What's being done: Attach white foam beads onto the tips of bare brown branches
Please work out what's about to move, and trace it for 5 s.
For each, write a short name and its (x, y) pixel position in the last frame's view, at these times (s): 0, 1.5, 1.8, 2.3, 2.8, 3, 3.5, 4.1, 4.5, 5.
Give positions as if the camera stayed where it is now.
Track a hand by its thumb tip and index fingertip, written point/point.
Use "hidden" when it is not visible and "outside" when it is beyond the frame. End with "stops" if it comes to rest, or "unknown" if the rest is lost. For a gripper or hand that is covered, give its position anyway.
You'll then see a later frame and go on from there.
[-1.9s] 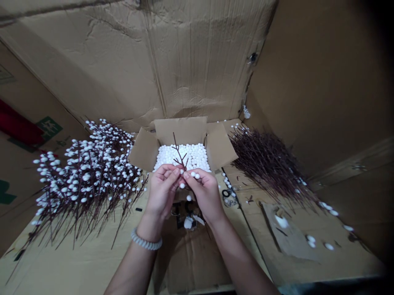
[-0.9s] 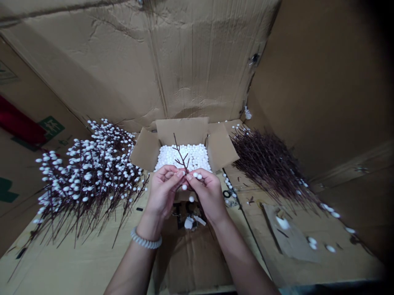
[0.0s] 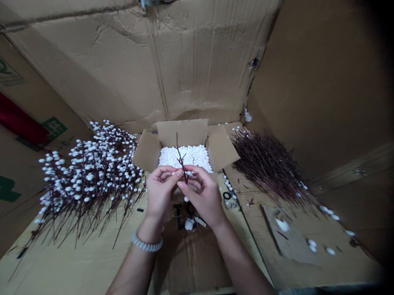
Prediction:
brown branch with white beads: (187, 182) (199, 177) (200, 178) (199, 182) (196, 182) (197, 182) (197, 182) (197, 183) stops
white foam bead: hidden (160, 168) (177, 167) (181, 170) (182, 172) (182, 172) (186, 174) (187, 175) (187, 174) hidden
left hand: (182, 171)/(176, 171) (169, 166)/(168, 167) (178, 169)/(173, 165) (180, 170)/(179, 166) (182, 172)/(182, 168) (184, 173)/(182, 169) (186, 174)/(184, 172) (187, 176)/(186, 172) (187, 176)/(186, 172) (184, 175)/(184, 168)
right hand: (179, 181)/(182, 168) (194, 168)/(193, 172) (193, 170)/(188, 173) (190, 173)/(188, 182) (188, 174)/(186, 185) (188, 175)/(186, 186) (188, 175)/(186, 186) (188, 175)/(187, 188) (188, 174)/(185, 185) (194, 171)/(186, 180)

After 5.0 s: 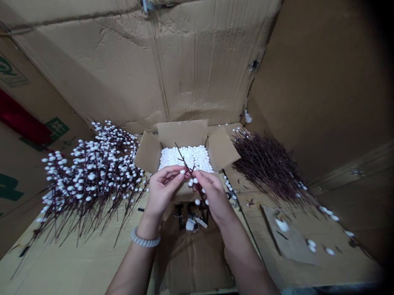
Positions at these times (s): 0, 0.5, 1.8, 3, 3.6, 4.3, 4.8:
brown branch with white beads: (197, 185) (203, 188) (206, 191) (209, 181) (208, 185) stops
left hand: (185, 174)/(184, 168) (186, 170)/(184, 163) (177, 159)/(179, 156) (188, 176)/(187, 172) (192, 176)/(189, 175) (193, 177)/(187, 177) (194, 178)/(189, 179)
right hand: (194, 171)/(186, 179) (199, 173)/(196, 176) (208, 167)/(205, 168) (205, 180)/(202, 181) (203, 182)/(201, 183) stops

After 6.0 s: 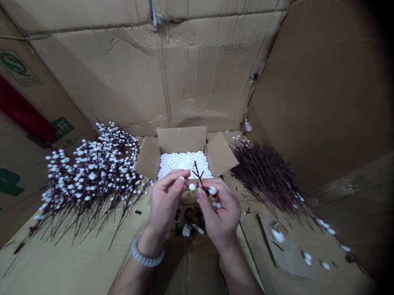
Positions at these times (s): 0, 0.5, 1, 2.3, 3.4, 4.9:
brown branch with white beads: (204, 192) (200, 194) (200, 195) (200, 195) (200, 193) (195, 195)
white foam bead: (192, 187) (190, 190) (190, 191) (190, 192) (189, 195) hidden
white foam bead: (182, 179) (189, 181) (190, 183) (190, 186) (192, 188) hidden
left hand: (184, 178)/(186, 174) (190, 181)/(188, 178) (192, 184)/(190, 182) (190, 187)/(189, 183) (191, 190)/(189, 185) (182, 179)/(183, 173)
right hand: (200, 190)/(197, 190) (195, 191)/(192, 194) (195, 190)/(191, 192) (196, 190)/(192, 192) (195, 191)/(193, 195) (224, 186)/(213, 209)

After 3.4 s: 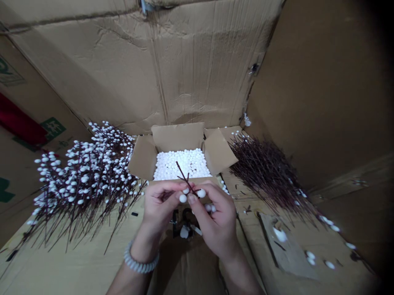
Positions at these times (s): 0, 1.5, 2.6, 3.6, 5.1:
brown branch with white beads: (195, 196) (189, 199) (200, 207) (202, 215) (198, 208)
left hand: (185, 194)/(182, 188) (176, 181)/(176, 175) (198, 189)/(197, 182) (173, 173)/(177, 171) (187, 181)/(186, 176)
right hand: (190, 194)/(187, 198) (220, 188)/(209, 215) (198, 176)/(195, 176) (202, 172)/(200, 176) (192, 183)/(191, 194)

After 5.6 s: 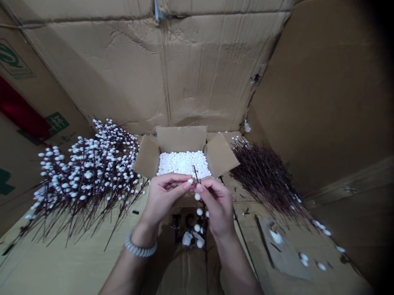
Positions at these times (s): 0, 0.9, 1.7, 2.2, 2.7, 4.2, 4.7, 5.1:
white foam bead: (190, 181) (190, 185) (190, 185) (190, 185) (190, 185) (190, 187) (203, 182) (209, 185)
white foam bead: hidden hidden hidden hidden (184, 185) (184, 188) (180, 181) (172, 186)
left hand: (194, 183)/(192, 179) (194, 188)/(192, 184) (191, 188)/(191, 182) (194, 190)/(193, 181) (192, 189)/(193, 182) (193, 190)/(192, 184) (186, 185)/(185, 175) (170, 175)/(176, 173)
right hand: (196, 184)/(196, 194) (196, 185)/(194, 197) (194, 186)/(192, 197) (194, 185)/(194, 197) (196, 185)/(196, 198) (194, 187)/(194, 199) (203, 184)/(200, 197) (206, 186)/(201, 202)

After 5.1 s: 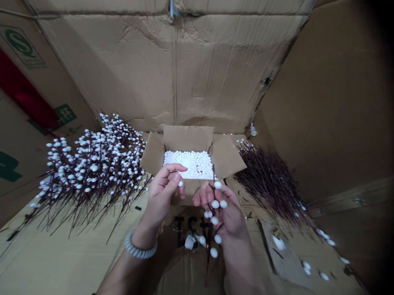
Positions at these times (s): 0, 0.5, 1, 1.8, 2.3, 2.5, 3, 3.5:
white foam bead: (218, 185) (211, 184) (208, 184) (206, 184) (205, 183) (206, 182) (214, 178) (219, 175)
white foam bead: (180, 184) (197, 186) (198, 186) (199, 186) (200, 187) (201, 187) (208, 180) hidden
left hand: (179, 173)/(184, 171) (198, 187)/(198, 184) (199, 186)/(199, 184) (200, 187)/(200, 185) (202, 188)/(201, 186) (202, 189)/(203, 186) (195, 188)/(193, 185) (210, 242)/(210, 231)
right hand: (215, 187)/(209, 202) (209, 186)/(204, 202) (208, 187)/(204, 202) (207, 186)/(202, 201) (206, 185)/(202, 202) (207, 184)/(203, 200) (213, 181)/(209, 194) (218, 178)/(212, 187)

